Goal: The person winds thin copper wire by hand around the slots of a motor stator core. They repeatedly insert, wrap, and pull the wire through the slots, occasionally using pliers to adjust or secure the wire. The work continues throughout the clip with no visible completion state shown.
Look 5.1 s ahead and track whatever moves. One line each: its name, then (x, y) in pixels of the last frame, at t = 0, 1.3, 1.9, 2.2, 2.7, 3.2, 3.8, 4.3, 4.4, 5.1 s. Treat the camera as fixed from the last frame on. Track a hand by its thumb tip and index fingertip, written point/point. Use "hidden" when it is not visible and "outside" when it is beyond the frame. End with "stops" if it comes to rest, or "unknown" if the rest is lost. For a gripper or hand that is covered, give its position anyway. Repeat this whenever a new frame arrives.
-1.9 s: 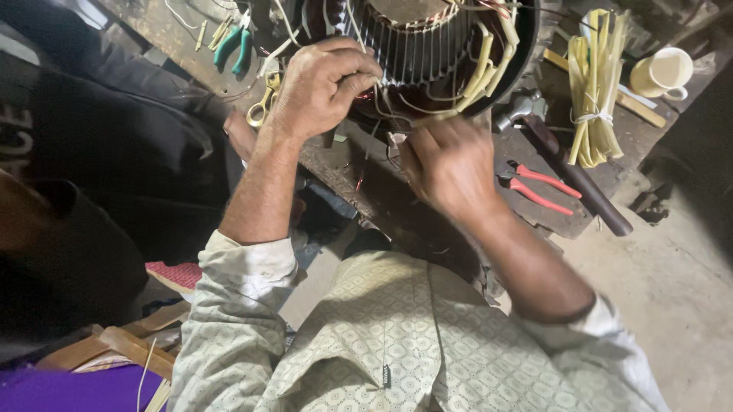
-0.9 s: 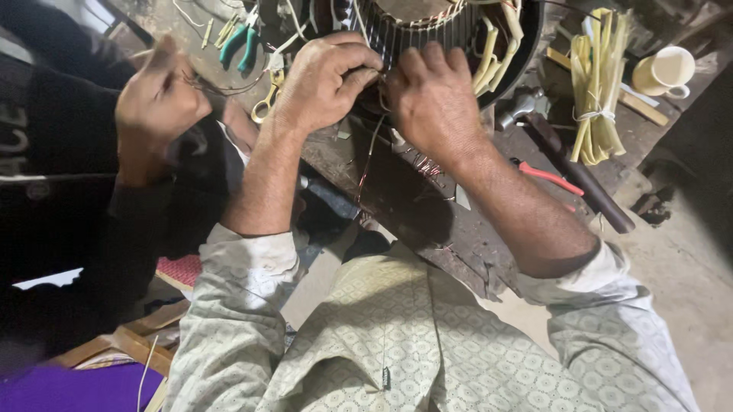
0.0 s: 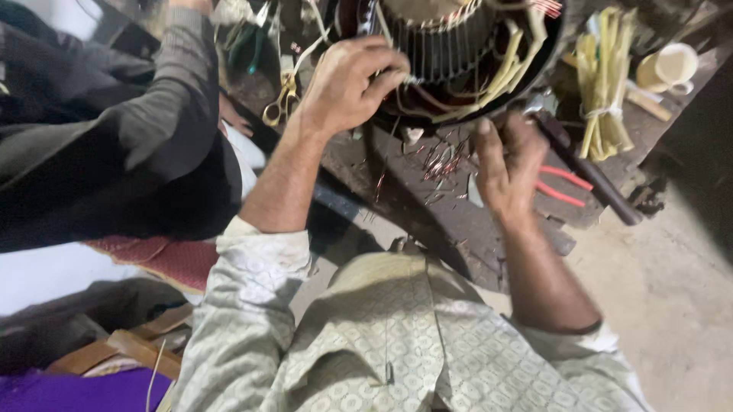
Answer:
right hand: (471, 119)/(480, 138) (464, 135)/(484, 127) (421, 172)/(429, 169) (429, 91)/(407, 111) (434, 116)/(460, 95) (441, 156)/(450, 164) (484, 117)/(475, 134) (426, 102)/(435, 84) (423, 94)/(429, 81) (424, 102)/(425, 93)

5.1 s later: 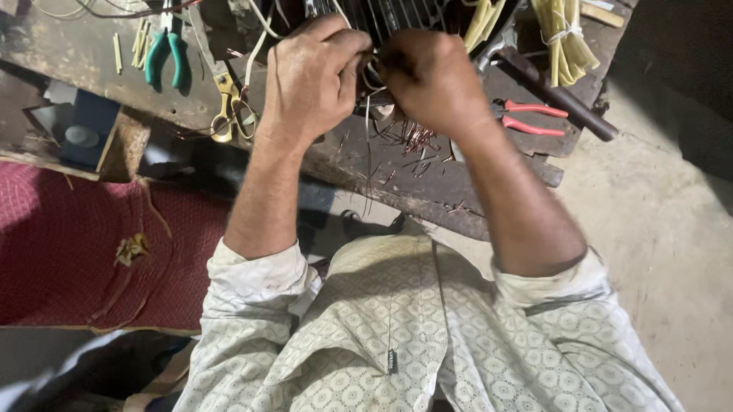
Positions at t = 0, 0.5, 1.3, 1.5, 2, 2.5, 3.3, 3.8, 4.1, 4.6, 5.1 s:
white-sleeved copper wire lead: (371, 53) (364, 56) (304, 21) (299, 12) (294, 8) (334, 24) (394, 47) (384, 42) (383, 54) (384, 53) (388, 62)
small metal scraper blade: hidden hidden (453, 146) (452, 147) (449, 137) (436, 126) hidden hidden hidden (388, 108) hidden
left hand: (354, 50)/(363, 41) (351, 46)/(366, 41) (283, 32)/(297, 13) (273, 23)/(291, 10) (266, 16)/(284, 7) (361, 48)/outside (373, 40)/(394, 23) (359, 27)/(384, 14) (353, 32)/(377, 23) (355, 40)/(382, 26) (356, 46)/(382, 26)
right hand: (389, 68)/(388, 57) (383, 64)/(372, 66) (462, 153)/(454, 152) (465, 152)/(457, 149) (455, 147)/(447, 143) (440, 136)/(436, 118) (438, 79)/(422, 65) (401, 52)/(390, 52) (409, 117)/(414, 123) (399, 125)/(391, 116) (410, 108)/(409, 84)

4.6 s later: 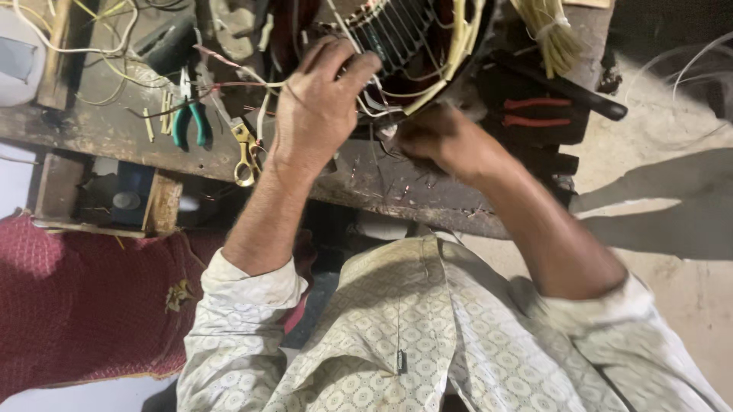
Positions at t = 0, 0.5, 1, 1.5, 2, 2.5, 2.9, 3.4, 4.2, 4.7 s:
white-sleeved copper wire lead: (377, 82) (382, 89) (384, 89) (389, 95) (385, 86) (385, 89) (379, 82) (379, 36) (384, 59) (392, 60)
left hand: (348, 76)/(371, 59) (351, 80)/(371, 58) (358, 85)/(375, 63) (363, 98)/(380, 74) (360, 95)/(376, 67) (365, 89)/(381, 66) (361, 63)/(380, 48) (368, 30)/(361, 28) (361, 56)/(359, 53) (367, 59)/(366, 49)
right hand: (402, 144)/(393, 136) (410, 126)/(405, 105) (407, 118)/(403, 108) (401, 126)/(405, 108) (398, 108)/(402, 93) (397, 100)/(390, 100) (432, 139)/(424, 132) (436, 95)/(430, 52) (443, 109)/(448, 77) (441, 98)/(443, 72)

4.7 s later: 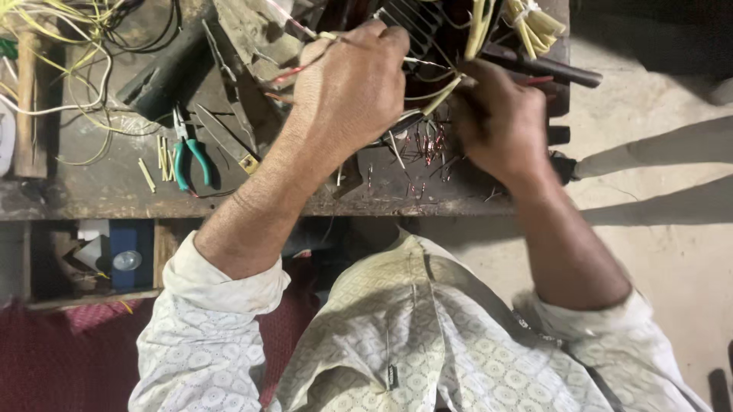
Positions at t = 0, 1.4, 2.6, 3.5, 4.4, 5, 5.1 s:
white-sleeved copper wire lead: (411, 61) (413, 71) (386, 81) (383, 96) (397, 93) stops
left hand: (387, 64)/(382, 55) (400, 74)/(382, 84) (362, 85)/(379, 63) (365, 81)/(384, 74) (371, 80)/(393, 69) (370, 93)/(390, 71) (372, 97)/(391, 76)
right hand: (462, 90)/(462, 64) (483, 85)/(474, 67) (386, 98)/(400, 97) (417, 124)/(441, 113) (433, 136)/(433, 151) (458, 134)/(442, 159) (437, 113)/(415, 144)

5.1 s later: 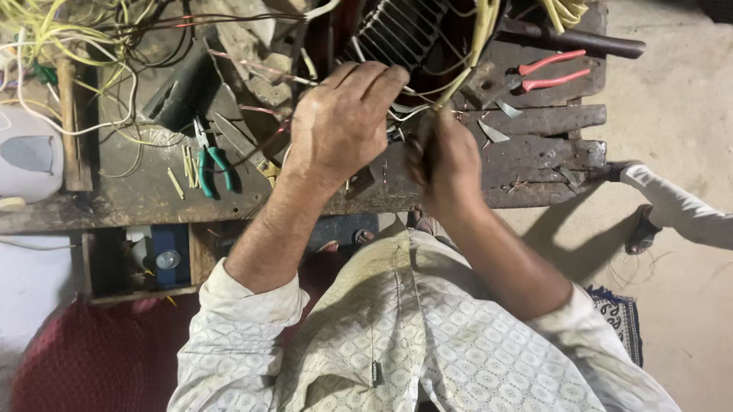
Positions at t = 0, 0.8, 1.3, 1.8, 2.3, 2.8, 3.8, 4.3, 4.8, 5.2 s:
white-sleeved copper wire lead: (408, 89) (407, 87) (408, 74) (414, 79) (411, 92) (395, 98) (377, 106) (389, 87) (386, 78) (393, 80)
small metal scraper blade: hidden hidden hidden hidden hidden hidden (378, 104) (383, 99) (387, 94) (391, 89)
left hand: (379, 93)/(396, 70) (380, 96)/(398, 69) (388, 88)/(391, 58) (391, 95)/(397, 66) (378, 93)/(398, 69) (365, 101)/(391, 82) (348, 93)/(374, 91) (386, 76)/(382, 67) (363, 77)/(380, 63) (373, 75)/(386, 62)
right hand: (446, 106)/(425, 139) (532, 97)/(512, 118) (427, 99)/(430, 70) (479, 100)/(479, 68) (509, 103)/(497, 94) (456, 151)/(448, 143) (387, 121)/(383, 126) (443, 113)/(438, 110) (381, 87)/(396, 80) (409, 86)/(413, 108)

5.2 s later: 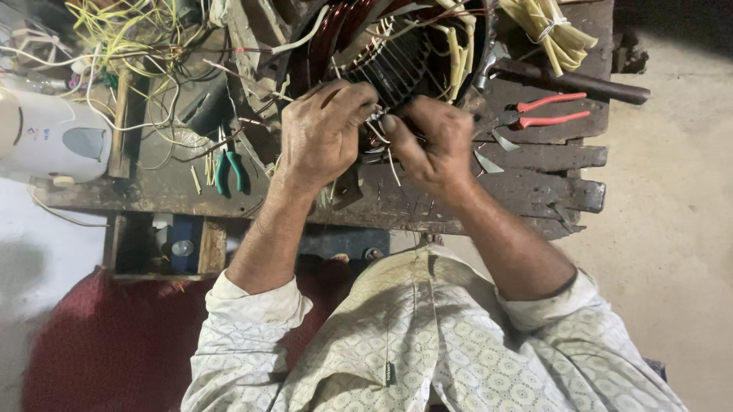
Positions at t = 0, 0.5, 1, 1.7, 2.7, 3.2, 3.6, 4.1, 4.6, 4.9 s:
white-sleeved copper wire lead: (376, 109) (384, 104) (379, 70) (381, 65) (392, 84) (379, 88) (369, 63) (367, 82) (365, 106) (374, 111)
small metal scraper blade: (379, 117) (395, 113) hidden hidden hidden hidden hidden hidden hidden (472, 98)
left hand: (359, 103)/(369, 92) (369, 98)/(374, 89) (371, 74)/(372, 66) (363, 80)/(371, 62) (386, 72)/(385, 81) (376, 89)/(373, 87) (364, 71)/(365, 73) (357, 88)/(359, 82) (347, 110)/(359, 99) (363, 106)/(368, 101)
right hand: (394, 115)/(400, 135) (411, 112)/(408, 132) (415, 93)/(404, 62) (423, 95)/(415, 79) (520, 75)/(517, 70) (466, 80)/(464, 82) (437, 83)/(414, 46) (501, 29)/(496, 30) (374, 110)/(383, 124) (452, 121)/(454, 130)

